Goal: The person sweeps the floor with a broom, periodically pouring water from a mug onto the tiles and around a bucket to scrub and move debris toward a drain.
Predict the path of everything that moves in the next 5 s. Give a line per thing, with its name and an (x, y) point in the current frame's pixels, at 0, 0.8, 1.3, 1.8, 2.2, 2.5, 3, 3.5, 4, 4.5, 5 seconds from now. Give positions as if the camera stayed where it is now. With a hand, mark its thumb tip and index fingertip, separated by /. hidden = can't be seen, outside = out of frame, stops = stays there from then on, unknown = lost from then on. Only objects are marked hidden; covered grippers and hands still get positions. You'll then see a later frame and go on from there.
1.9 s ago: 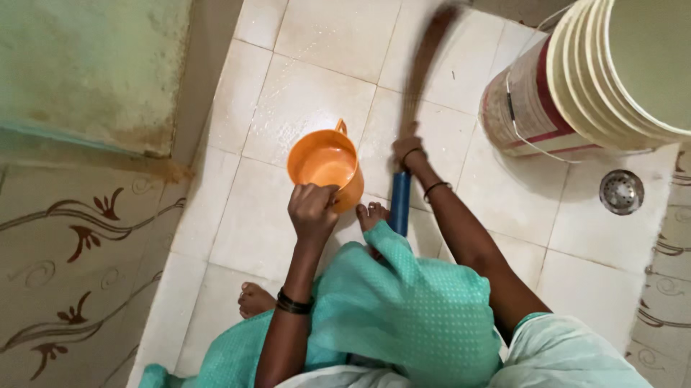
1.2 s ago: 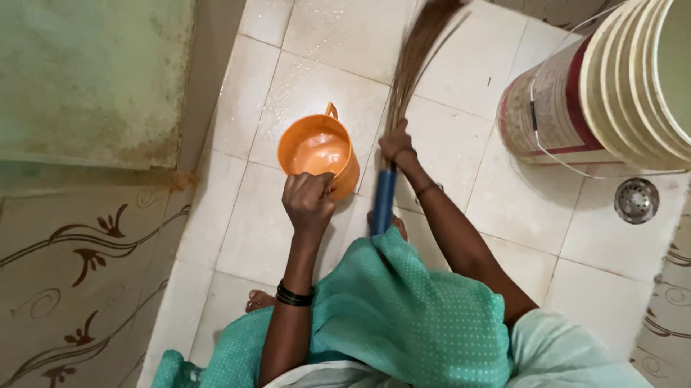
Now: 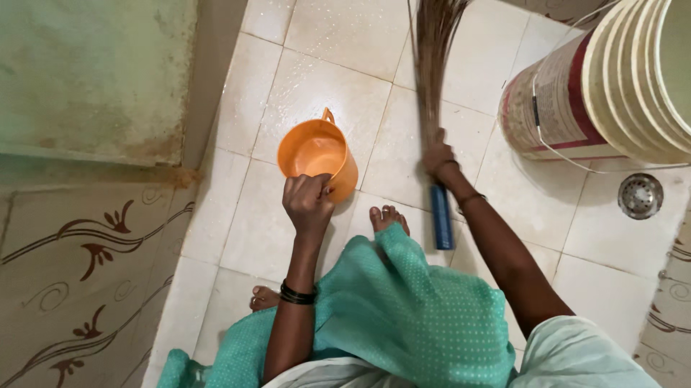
orange plastic mug: (317, 157) (315, 155) (316, 151) (310, 138) (311, 138) (316, 142) (318, 141) (313, 141) (307, 142) stops
stick broom with blue handle: (431, 119) (463, 133) (363, 105) (402, 60) (429, 5) outside (409, 10) (389, 26) (400, 12) outside outside
left hand: (324, 185)/(328, 180) (325, 185)/(328, 179) (327, 180)/(329, 174) (322, 167)/(327, 160) (320, 167)/(326, 161) (324, 170)/(329, 162) (327, 170)/(332, 163) (326, 170)/(330, 163) (322, 172)/(326, 165) (323, 172)/(325, 165) (319, 176)/(324, 169)
right hand: (431, 158)/(451, 138) (428, 158)/(449, 144) (367, 133)/(381, 105) (410, 73)/(415, 37) (440, 36)/outside (426, 20)/outside (403, 25)/outside (395, 41)/outside (406, 37)/outside (422, 11)/outside (452, 6)/outside

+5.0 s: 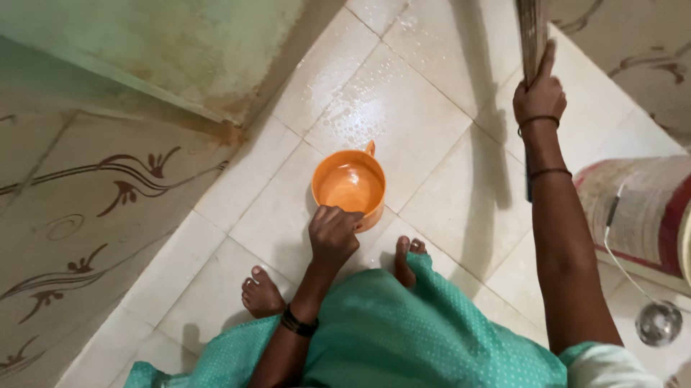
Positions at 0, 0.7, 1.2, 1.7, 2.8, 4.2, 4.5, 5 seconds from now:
orange plastic mug: (349, 186) (368, 190) (377, 223) (384, 197) outside (304, 108) stops
stick broom with blue handle: (533, 63) (485, 180) (492, 204) (501, 198) (478, 169) (476, 67) (485, 59) (488, 73)
left hand: (351, 219)/(359, 216) (369, 217)/(377, 217) (382, 214)/(396, 209) (377, 200)/(384, 192) outside (298, 144)/(301, 137) (300, 148)/(301, 140) (298, 147)/(300, 143)
right hand: (525, 87)/(549, 45) (480, 221)/(495, 216) (491, 272)/(512, 256) (516, 270)/(530, 256) (494, 236)/(510, 218) (498, 100)/(513, 74) (498, 111)/(516, 83) (506, 109)/(519, 80)

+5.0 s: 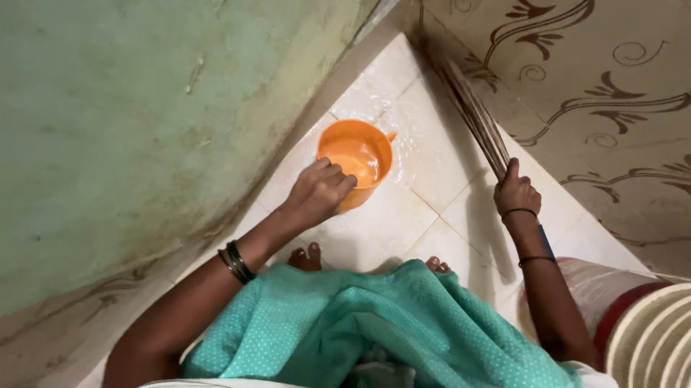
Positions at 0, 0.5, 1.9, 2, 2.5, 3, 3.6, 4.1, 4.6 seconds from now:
stick broom with blue handle: (491, 148) (522, 134) (490, 140) (519, 132) (485, 145) (511, 136) (495, 137) (491, 137) (497, 141)
right hand: (506, 179)/(517, 157) (523, 178)/(539, 156) (502, 185)/(519, 165) (509, 182)/(529, 162) (501, 173)/(514, 157) (506, 178)/(521, 160) (504, 176)/(517, 162) stops

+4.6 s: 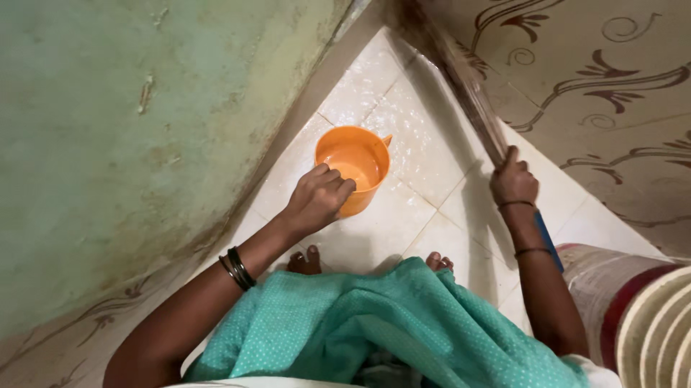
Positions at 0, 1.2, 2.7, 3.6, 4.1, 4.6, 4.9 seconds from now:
orange plastic mug: (352, 166) (357, 166) (349, 175) (361, 179) (393, 63) (357, 166) (408, 61)
stick broom with blue handle: (489, 133) (500, 120) (473, 124) (452, 165) (453, 194) (451, 206) (452, 211)
left hand: (342, 195)/(345, 191) (344, 188)/(348, 187) (337, 200)/(344, 196) (359, 168)/(367, 161) (379, 88)/(390, 85) (356, 143)/(370, 135) (395, 78)/(408, 73)
right hand: (499, 168)/(511, 154) (502, 161)/(512, 144) (491, 160)/(503, 142) (463, 215)/(476, 202) (461, 245)/(472, 231) (464, 261)/(474, 246) (462, 264)/(471, 247)

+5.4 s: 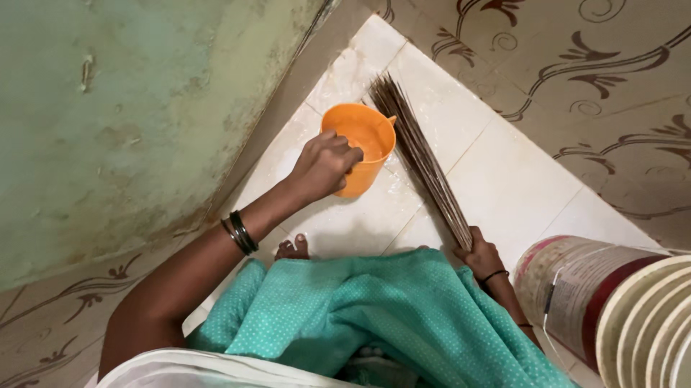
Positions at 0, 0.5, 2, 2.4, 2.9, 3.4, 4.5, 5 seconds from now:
orange plastic mug: (357, 145) (353, 148) (351, 173) (347, 207) (375, 189) (374, 164) (379, 160) (415, 166)
stick broom with blue handle: (442, 194) (502, 131) (442, 180) (439, 196) (461, 176) (459, 171) (442, 159) (477, 164)
left hand: (345, 165)/(351, 161) (339, 171)/(347, 166) (341, 188)/(346, 185) (343, 218)/(344, 216) (363, 209)/(367, 212) (386, 206)/(379, 209) outside outside
right hand: (454, 248)/(465, 231) (491, 175)/(513, 165) (461, 204)/(467, 193) (461, 221)/(467, 213) (452, 151)/(445, 166) (413, 162)/(429, 156) (419, 144)/(420, 144) (454, 150)/(462, 143)

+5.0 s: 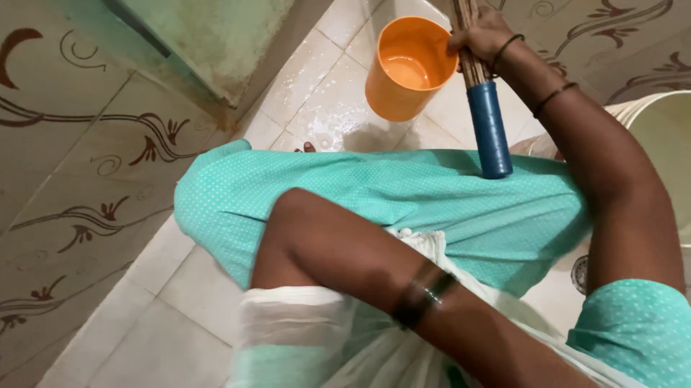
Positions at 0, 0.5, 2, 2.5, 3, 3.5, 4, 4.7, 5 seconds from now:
orange plastic mug: (410, 68) (439, 75) (344, 13) (347, 9) (349, 3) (356, 14) (360, 26) (365, 32) (364, 42)
stick broom with blue handle: (472, 59) (507, 69) (511, 28) (498, 37) (508, 18) (469, 92) (483, 123) (481, 109) (472, 119)
left hand: (508, 366)/(586, 352) (400, 281)/(452, 270) (333, 50)/(331, 40) (334, 46)/(333, 35) (339, 41)/(338, 34) (344, 46)/(343, 38) (348, 52)/(346, 46) (352, 60)/(351, 54) (353, 64)/(352, 59)
right hand: (449, 44)/(457, 38) (483, 52)/(494, 34) (528, 49)/(538, 42) (514, 56)/(522, 45) (510, 47)/(525, 35) (472, 125)/(485, 122) (483, 155)/(499, 153) (475, 149)/(491, 146) (469, 154)/(484, 151)

